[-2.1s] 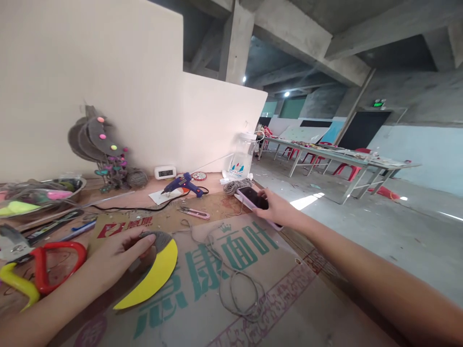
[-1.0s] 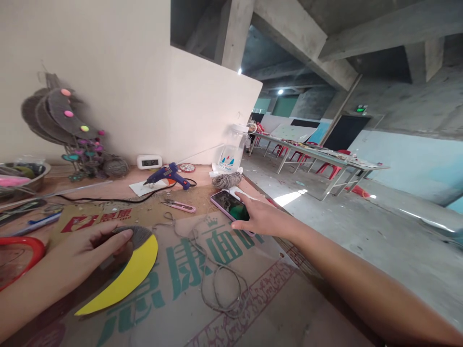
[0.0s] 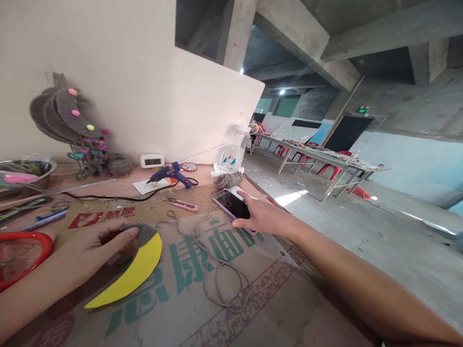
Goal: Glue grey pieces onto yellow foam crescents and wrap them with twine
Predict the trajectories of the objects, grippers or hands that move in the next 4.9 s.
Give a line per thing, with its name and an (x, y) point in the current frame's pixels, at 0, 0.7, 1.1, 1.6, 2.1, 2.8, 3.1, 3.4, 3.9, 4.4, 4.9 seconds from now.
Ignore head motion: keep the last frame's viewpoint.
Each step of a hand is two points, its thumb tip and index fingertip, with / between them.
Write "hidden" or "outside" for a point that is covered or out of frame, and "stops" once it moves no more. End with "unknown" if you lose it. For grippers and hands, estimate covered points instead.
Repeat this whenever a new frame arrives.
smartphone in pink case: (234, 207) (246, 196) (250, 198) (257, 201) stops
yellow foam crescent with grey piece: (139, 262) (138, 264) (139, 262) (139, 257) (136, 249) (130, 247) stops
right hand: (236, 222)/(236, 191) (250, 209)/(248, 184) unknown

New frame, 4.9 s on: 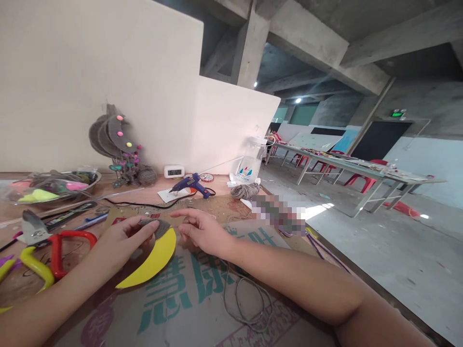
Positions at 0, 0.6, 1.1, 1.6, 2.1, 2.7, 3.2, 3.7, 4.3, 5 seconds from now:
yellow foam crescent with grey piece: (157, 253) (159, 256) (158, 254) (153, 252) (153, 247) (168, 218) (168, 224) (164, 209) (172, 221) (164, 211)
left hand: (158, 223)/(148, 239) (162, 225)/(154, 240) (160, 225)/(155, 236) (159, 223)/(149, 237) (157, 220)/(150, 235) (153, 219)/(146, 233) (155, 223)/(144, 243) (147, 216)/(140, 231) (157, 222)/(142, 238) (149, 213)/(144, 230)
right hand: (180, 227)/(170, 217) (188, 217)/(178, 208) (171, 235)/(167, 230) (172, 230)/(176, 235) (181, 216)/(178, 214) (182, 221)/(187, 224) (177, 237)/(177, 239) (174, 234)/(180, 242) (185, 212)/(189, 220) (205, 186)/(208, 192)

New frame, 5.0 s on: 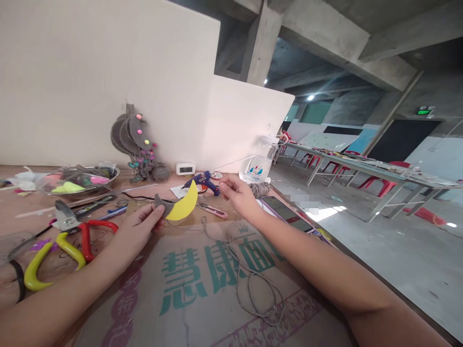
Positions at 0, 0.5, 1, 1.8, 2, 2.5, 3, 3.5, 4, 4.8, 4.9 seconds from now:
yellow foam crescent with grey piece: (180, 206) (181, 206) (182, 209) (180, 214) (186, 214) (189, 214) (187, 210) (186, 215) stops
blue hot glue gun: (201, 180) (201, 179) (206, 174) (220, 211) (212, 225) (208, 229) stops
left hand: (167, 207)/(162, 223) (168, 206)/(163, 222) (169, 209)/(161, 225) (166, 208)/(159, 225) (169, 211)/(161, 228) (172, 211)/(163, 230) stops
right hand: (219, 183)/(221, 189) (212, 186)/(217, 177) (206, 179)/(209, 182) (215, 220)/(215, 225) (206, 236)/(209, 231) (204, 242)/(211, 238) (205, 236)/(211, 234) (203, 240)/(208, 234) (201, 241)/(210, 237) stops

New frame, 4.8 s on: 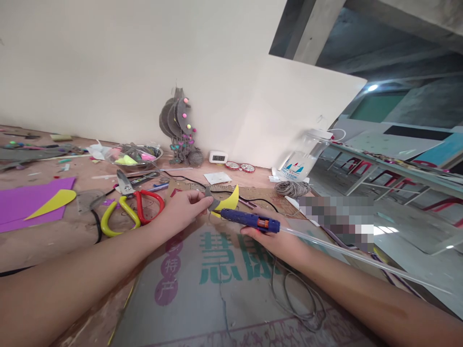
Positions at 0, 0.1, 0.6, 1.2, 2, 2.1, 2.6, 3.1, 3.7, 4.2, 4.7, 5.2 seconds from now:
yellow foam crescent with grey piece: (226, 202) (226, 202) (226, 202) (224, 204) (225, 211) (226, 209) (228, 206) (227, 206) (222, 197) (222, 187) (224, 201) (229, 203)
blue hot glue gun: (249, 220) (249, 219) (250, 216) (252, 214) (253, 205) (259, 198) (251, 172) (227, 169) (231, 169) stops
left hand: (213, 199)/(201, 212) (213, 198)/(201, 212) (213, 198)/(201, 211) (213, 198)/(202, 211) (217, 202)/(203, 212) (216, 201)/(202, 211) (217, 198)/(202, 211) (217, 198)/(202, 211) (211, 190)/(204, 203) (207, 187)/(203, 201) (212, 196)/(209, 196) (218, 204)/(220, 201)
right hand: (241, 227)/(249, 226) (241, 228)/(249, 226) (244, 225)/(249, 221) (245, 222)/(246, 211) (252, 212)/(249, 208) (257, 205)/(253, 211) (254, 183)/(251, 181) (226, 175)/(230, 174) (247, 174)/(245, 180) (218, 217)/(214, 208) (216, 228)/(214, 233) (223, 219)/(219, 225)

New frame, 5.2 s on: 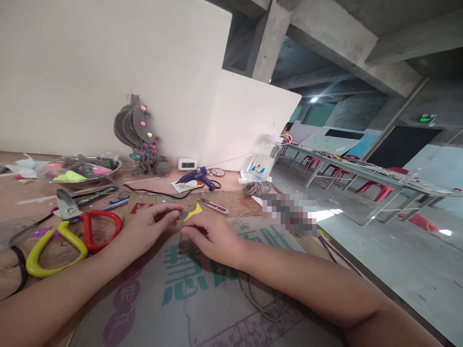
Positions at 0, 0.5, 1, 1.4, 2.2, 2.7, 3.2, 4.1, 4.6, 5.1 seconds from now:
yellow foam crescent with grey piece: (192, 211) (190, 224) (194, 222) (194, 222) (185, 230) (188, 230) (193, 227) (193, 228) (188, 217) (189, 215)
loose length of twine: (260, 294) (259, 288) (258, 284) (256, 268) (259, 270) (259, 270) (258, 271) (258, 275) stops
left hand: (181, 214)/(185, 209) (188, 228)/(186, 214) (188, 227)/(185, 220) (187, 228)/(184, 222) (179, 210)/(177, 218) (180, 211)/(177, 219) (181, 208)/(178, 218) (181, 210)/(177, 218) (174, 202)/(173, 210) (173, 201)/(171, 211)
right hand: (185, 229)/(183, 235) (192, 214)/(189, 222) (196, 209)/(196, 215) (199, 215)/(194, 211) (193, 222)/(193, 223) (201, 212)/(201, 214) (205, 204)/(200, 199) (190, 217)/(193, 220) (212, 192)/(202, 199) (190, 217)/(193, 222)

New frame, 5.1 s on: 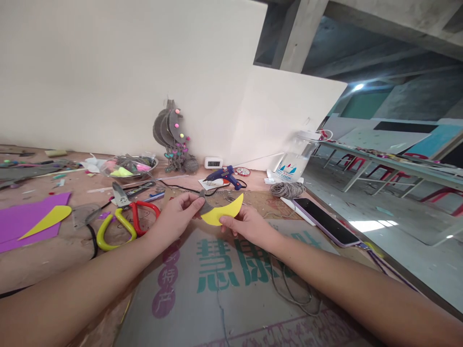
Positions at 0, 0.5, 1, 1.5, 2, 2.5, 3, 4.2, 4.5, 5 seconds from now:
yellow foam crescent with grey piece: (220, 213) (223, 213) (227, 209) (237, 221) (235, 228) (235, 236) stops
loose length of twine: (295, 284) (294, 282) (292, 275) stops
small pink cutter: (232, 200) (232, 200) (232, 200) (244, 204) (240, 200) (227, 215) stops
left hand: (205, 199)/(202, 207) (211, 206)/(207, 213) (209, 208)/(201, 215) (217, 220)/(211, 220) (214, 215)/(208, 221) (214, 217)/(212, 222) stops
right hand: (221, 215)/(222, 220) (222, 213)/(225, 220) (247, 186)/(242, 199) (242, 202)/(234, 200) (236, 204)/(231, 196) (228, 221)/(221, 209) (225, 224)/(219, 213) stops

